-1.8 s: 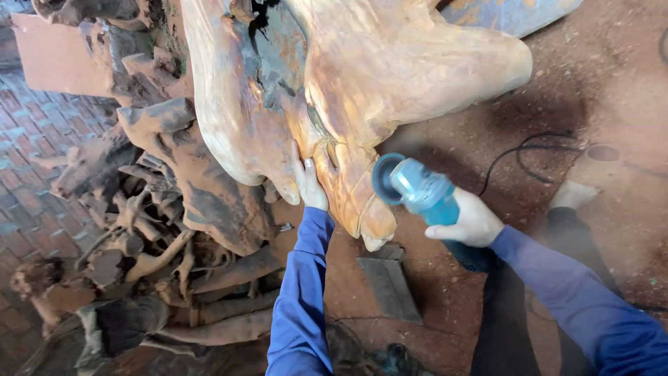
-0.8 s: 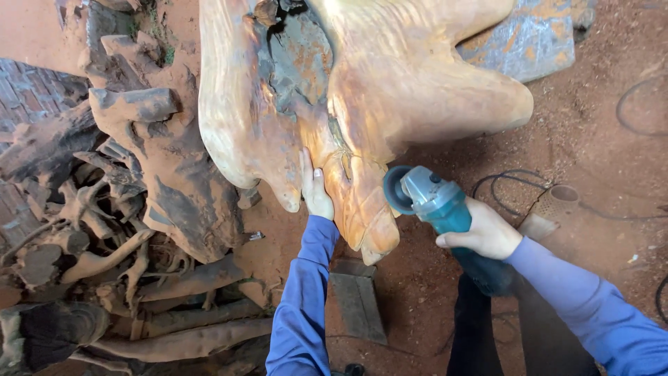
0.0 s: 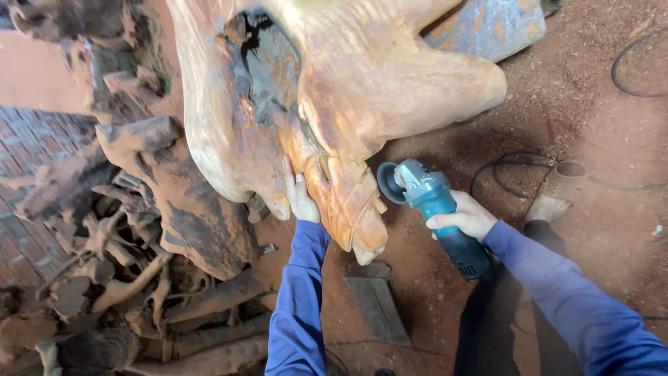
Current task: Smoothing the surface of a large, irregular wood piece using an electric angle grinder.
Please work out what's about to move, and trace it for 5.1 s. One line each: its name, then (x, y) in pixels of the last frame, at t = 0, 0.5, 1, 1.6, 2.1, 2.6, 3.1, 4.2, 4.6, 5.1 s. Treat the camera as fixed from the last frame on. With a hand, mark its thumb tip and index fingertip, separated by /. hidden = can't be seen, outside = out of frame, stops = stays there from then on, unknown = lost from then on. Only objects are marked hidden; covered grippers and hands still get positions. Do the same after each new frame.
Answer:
teal corded angle grinder: (438, 210) (440, 206) (443, 193) (442, 208) (461, 191) (468, 188) (447, 206) (456, 213) (454, 219) (445, 221)
left hand: (299, 176)/(284, 157) (297, 208)/(289, 193) (348, 251)/(324, 239) (346, 245)/(329, 232) (345, 244)/(329, 232) (345, 242)/(329, 229) (344, 240)/(329, 228) (346, 241)/(330, 230) (344, 240)/(329, 229) (346, 235)/(329, 224)
right hand: (425, 226)/(427, 214) (429, 223)/(434, 214) (438, 217)/(429, 196) (440, 229)/(433, 196) (459, 210)/(453, 187) (460, 204)/(462, 183) (436, 225)/(436, 203) (449, 226)/(447, 213) (447, 231)/(447, 220) (431, 236)/(431, 217)

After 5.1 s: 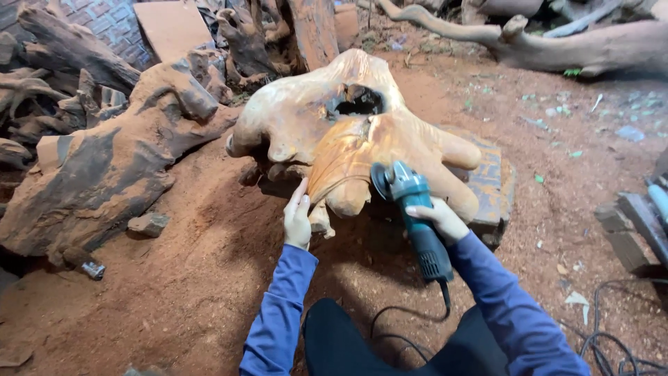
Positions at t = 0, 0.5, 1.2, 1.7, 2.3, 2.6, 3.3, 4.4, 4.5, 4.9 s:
teal corded angle grinder: (416, 211) (422, 205) (429, 170) (424, 178) (422, 218) (412, 236) (400, 238) (437, 247) (439, 256) (466, 261)
right hand: (400, 212)/(403, 210) (410, 204)/(410, 205) (427, 161)/(416, 163) (418, 164)/(409, 176) (425, 204)/(406, 217) (414, 224)/(399, 236) (388, 240)/(392, 231) (438, 263)/(425, 234) (430, 271)/(431, 246) (447, 268)/(473, 260)

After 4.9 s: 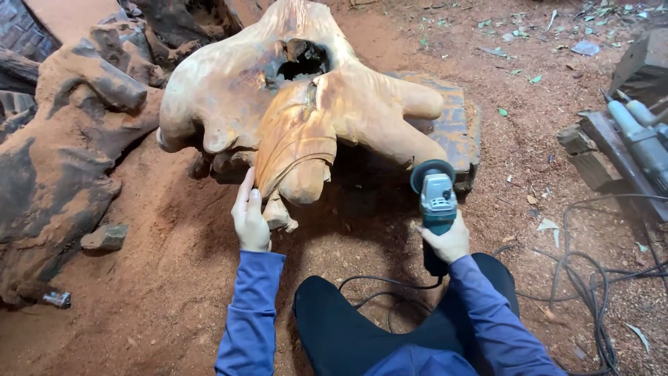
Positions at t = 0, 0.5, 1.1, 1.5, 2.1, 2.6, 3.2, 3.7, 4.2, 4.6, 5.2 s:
teal corded angle grinder: (438, 217) (485, 220) (504, 236) (507, 233) (510, 254) (509, 242) (444, 240) (422, 244) (402, 262) (414, 243) (414, 234)
large pale irregular wood root piece: (308, 94) (308, 94) (308, 94) (302, 95) (283, 110) (271, 116) stops
left hand: (255, 192)/(252, 170) (256, 190)/(250, 171) (321, 204)/(270, 174) (282, 218)/(257, 156) (217, 231)/(200, 183) (200, 226)/(175, 198) (388, 296)/(380, 273) (438, 297)/(407, 264) (423, 300)/(392, 270) (439, 293)/(401, 262) (444, 283)/(400, 250)
right hand: (420, 228)/(445, 214) (472, 221)/(476, 214) (502, 238)/(487, 225) (508, 237)/(494, 227) (512, 255)/(501, 241) (506, 243)/(500, 234) (430, 261)/(455, 233) (410, 255)/(420, 238) (391, 279)/(408, 247) (403, 260)/(408, 241) (407, 247)/(413, 224)

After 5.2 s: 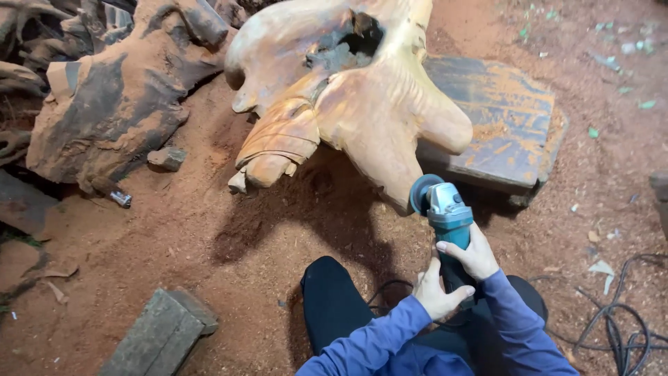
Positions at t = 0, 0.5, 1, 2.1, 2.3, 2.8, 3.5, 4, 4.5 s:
teal corded angle grinder: (452, 233) (453, 226) (457, 221) (399, 229) (341, 224) (333, 214) (377, 232) (392, 184) (372, 160)
left hand: (470, 289)/(432, 245) (470, 282)/(434, 235) (477, 278)/(440, 231) (406, 281)/(391, 252) (371, 268)/(351, 247) (353, 258)/(330, 232) (366, 280)/(367, 282) (390, 236)/(399, 235) (369, 171)/(382, 174)
right hand: (440, 244)/(454, 223) (441, 233)/(456, 214) (443, 226)/(459, 213) (385, 253)/(401, 223) (331, 252)/(344, 216) (316, 236)/(332, 208) (364, 253)/(380, 226) (396, 216)/(409, 179) (381, 189)/(399, 158)

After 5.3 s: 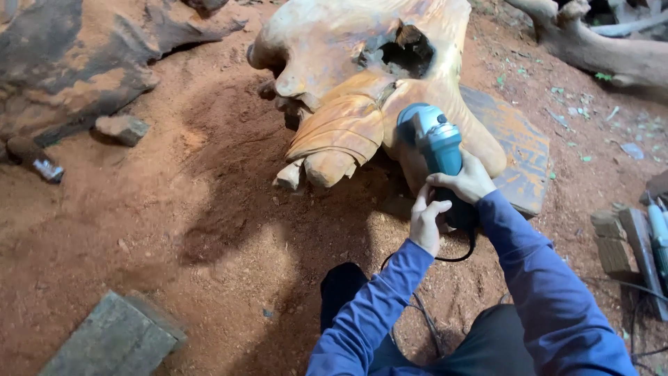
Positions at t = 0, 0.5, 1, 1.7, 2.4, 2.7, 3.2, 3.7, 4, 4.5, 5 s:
teal corded angle grinder: (445, 158) (431, 142) (441, 135) (461, 168) (483, 226) (509, 206) (515, 204) (487, 172) (483, 176) (482, 171) (488, 157)
left hand: (448, 201)/(438, 180) (445, 198)/(426, 160) (456, 190)/(430, 152) (489, 232)/(467, 192) (516, 291)/(485, 252) (523, 263)/(504, 232) (548, 250)/(500, 220) (511, 213)/(492, 191) (514, 214)/(477, 186) (503, 210)/(466, 178) (507, 204)/(466, 172)
right hand: (422, 178)/(438, 158) (415, 161)/(429, 150) (422, 152)/(431, 143) (449, 188)/(460, 168) (480, 248)/(491, 226) (494, 224)/(507, 209) (510, 219)/(504, 201) (480, 187)/(495, 173) (475, 187)/(474, 175) (473, 177)/(476, 171) (476, 161)/(481, 153)

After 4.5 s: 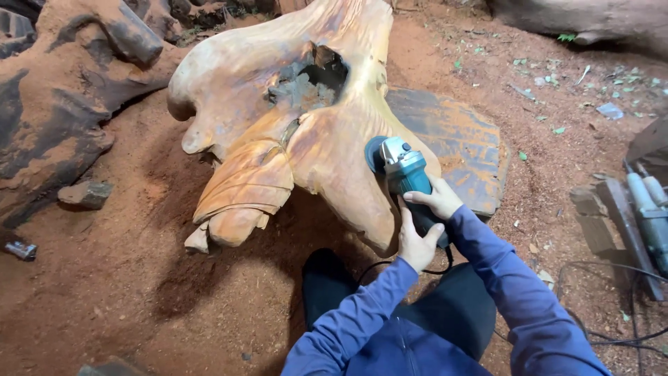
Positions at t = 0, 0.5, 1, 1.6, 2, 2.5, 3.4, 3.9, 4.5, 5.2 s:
teal corded angle grinder: (413, 186) (415, 172) (402, 141) (383, 143) (392, 146) (392, 132) (383, 108) (386, 102) (396, 131) (404, 148)
left hand: (439, 225)/(400, 196) (441, 219)/(400, 189) (428, 184)/(389, 160) (407, 179)/(368, 153) (395, 185)/(369, 156) (393, 169)/(372, 144) (406, 129)/(376, 119) (408, 122)/(387, 108) (432, 162)/(388, 138) (437, 187)/(406, 163)
right hand: (404, 195)/(411, 185) (399, 182)/(409, 168) (389, 156)/(404, 140) (380, 158)/(388, 148) (395, 161)/(406, 159) (392, 140)/(407, 145) (372, 114)/(390, 118) (374, 104)/(391, 110) (387, 141)/(397, 134) (393, 157)/(402, 146)

